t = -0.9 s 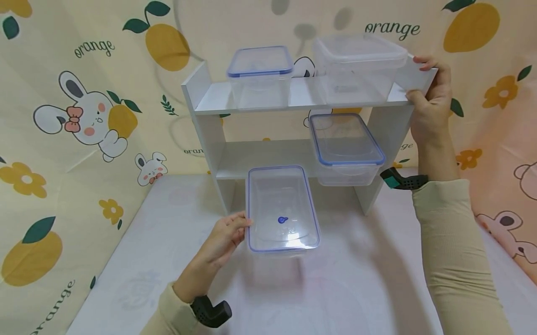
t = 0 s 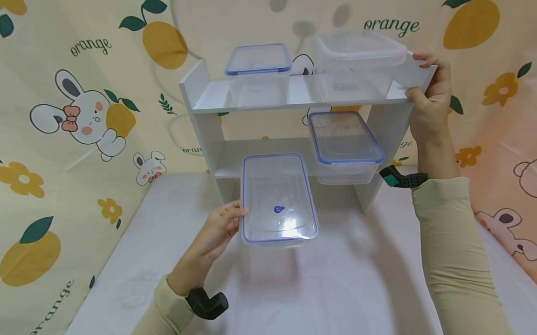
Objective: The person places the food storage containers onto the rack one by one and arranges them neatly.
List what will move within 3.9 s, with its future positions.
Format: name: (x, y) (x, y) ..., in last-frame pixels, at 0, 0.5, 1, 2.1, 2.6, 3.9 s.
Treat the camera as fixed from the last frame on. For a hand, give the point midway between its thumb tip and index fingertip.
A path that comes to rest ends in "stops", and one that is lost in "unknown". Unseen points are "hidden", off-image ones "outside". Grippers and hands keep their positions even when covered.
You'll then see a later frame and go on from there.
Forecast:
clear food container with blue-rimmed lid and blue vent: (277, 205) (273, 198) (271, 191) (268, 184) (266, 176) (263, 162)
left hand: (254, 209) (250, 203) (246, 198) (241, 188) (240, 178) (231, 169)

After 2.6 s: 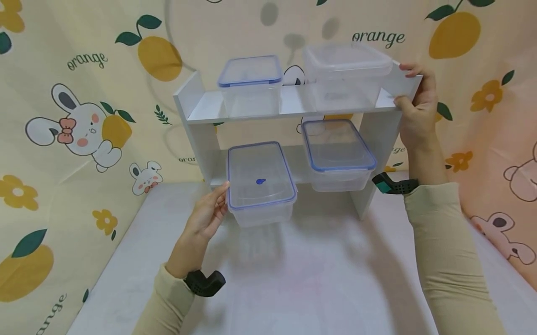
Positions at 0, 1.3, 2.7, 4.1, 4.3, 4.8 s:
clear food container with blue-rimmed lid and blue vent: (260, 183) (257, 170) (257, 168) (254, 160) (254, 158) (253, 155)
left hand: (234, 185) (226, 177) (253, 194) (252, 184) (251, 181) (250, 177)

